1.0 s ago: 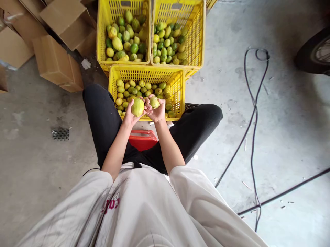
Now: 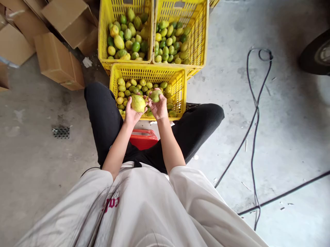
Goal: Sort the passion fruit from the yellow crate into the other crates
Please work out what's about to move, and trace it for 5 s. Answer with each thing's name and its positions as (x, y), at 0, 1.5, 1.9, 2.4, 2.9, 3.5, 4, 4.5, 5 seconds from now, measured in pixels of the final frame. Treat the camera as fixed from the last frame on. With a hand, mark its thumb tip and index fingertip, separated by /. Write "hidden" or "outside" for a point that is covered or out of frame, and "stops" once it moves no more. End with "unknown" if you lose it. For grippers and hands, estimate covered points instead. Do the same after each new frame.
large yellow-green fruit: (138, 104) (136, 101) (139, 100) (137, 100) (131, 109) (132, 109) (137, 109) (136, 111) (136, 108)
small green fruit: (156, 96) (164, 95) (165, 96) (165, 102) (166, 110) (164, 112) (158, 110) (158, 111) (161, 110)
left hand: (130, 97)/(139, 92) (133, 97)/(135, 93) (132, 99)/(135, 88) (135, 98)/(134, 86) (129, 105)/(131, 99) (126, 102)/(134, 99) (129, 105)/(137, 98) (131, 103)/(138, 103) (130, 102)/(138, 97)
right hand: (160, 89)/(155, 90) (173, 88)/(165, 85) (172, 91)/(167, 87) (166, 93)/(164, 95) (169, 104)/(169, 102) (163, 106)/(166, 105) (161, 105)/(160, 104) (161, 104)/(158, 104) (160, 100)/(157, 104)

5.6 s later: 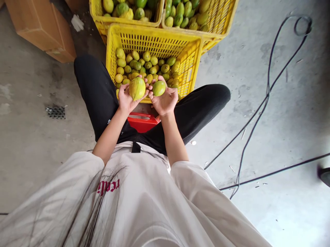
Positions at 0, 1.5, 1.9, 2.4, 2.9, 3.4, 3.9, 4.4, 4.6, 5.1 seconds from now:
right hand: (165, 80)/(159, 80) (163, 80)/(159, 77) (162, 82)/(157, 79) (163, 80)/(158, 80) (155, 86)/(157, 80) (165, 78)/(159, 78) (157, 82)/(157, 80) (159, 82)/(158, 82) (164, 80)/(162, 83) (169, 77)/(158, 81)

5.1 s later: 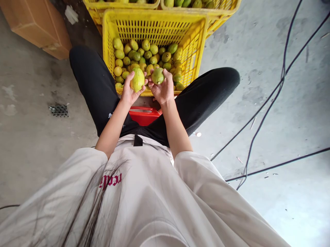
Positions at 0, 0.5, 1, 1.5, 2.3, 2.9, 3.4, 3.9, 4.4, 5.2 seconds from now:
large yellow-green fruit: (137, 80) (139, 80) (137, 79) (139, 79) (137, 80) (135, 72) (138, 79) (137, 79) (141, 79) (141, 78)
left hand: (131, 70)/(137, 67) (130, 70)/(139, 64) (127, 71)/(140, 66) (128, 71)/(138, 63) (128, 70)/(139, 65) (124, 68)/(135, 62) (128, 70)/(140, 65) (127, 72)/(140, 66) (132, 71)/(139, 61) (133, 71)/(138, 62)
right hand: (171, 63)/(159, 69) (157, 72)/(159, 70) (162, 68)/(157, 68) (160, 74)/(161, 67) (157, 71)/(158, 73) (166, 68)/(157, 67) (156, 73)/(155, 68) (164, 67)/(156, 68) (160, 66)/(158, 72) (155, 69)/(153, 69)

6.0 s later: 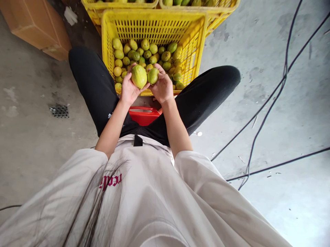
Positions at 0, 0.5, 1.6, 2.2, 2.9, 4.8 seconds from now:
large yellow-green fruit: (139, 76) (141, 79) (144, 80) (138, 87) (137, 82) (135, 81)
small green fruit: (153, 76) (154, 78) (158, 80) (158, 86) (160, 83) (159, 81)
left hand: (131, 71)/(134, 59) (138, 74)/(141, 69) (128, 69)/(138, 67) (134, 72)/(144, 75) (131, 73)/(136, 71) (129, 72)/(135, 72)
right hand: (164, 62)/(155, 66) (158, 66)/(156, 69) (161, 64)/(157, 74) (164, 62)/(156, 78) (161, 68)/(160, 74) (160, 69)/(160, 71)

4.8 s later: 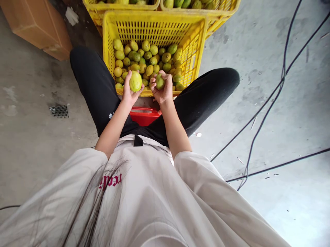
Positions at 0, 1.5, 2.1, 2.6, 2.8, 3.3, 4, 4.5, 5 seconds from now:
large yellow-green fruit: (135, 81) (132, 91) (134, 92) (136, 72) outside hidden hidden hidden hidden
small green fruit: (159, 82) (155, 90) hidden hidden hidden hidden hidden hidden hidden
left hand: (129, 72)/(135, 72) (125, 83)/(130, 83) (129, 85)/(132, 85) (129, 64)/(135, 58) outside (142, 86)/(136, 88) (132, 80)/(130, 75) (129, 72)/(121, 65) unknown
right hand: (160, 70)/(160, 72) (159, 85)/(157, 82) (181, 44)/(178, 34) (164, 81)/(165, 78) (166, 80)/(167, 79) (148, 89)/(148, 94) (148, 90)/(149, 96) (148, 92)/(147, 97) (148, 93)/(148, 98)

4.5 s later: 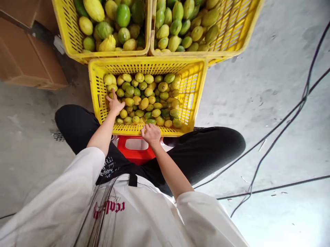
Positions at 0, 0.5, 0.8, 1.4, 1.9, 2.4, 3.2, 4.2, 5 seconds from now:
large pale yellow fruit: hidden hidden hidden hidden hidden hidden hidden (100, 176) (112, 154)

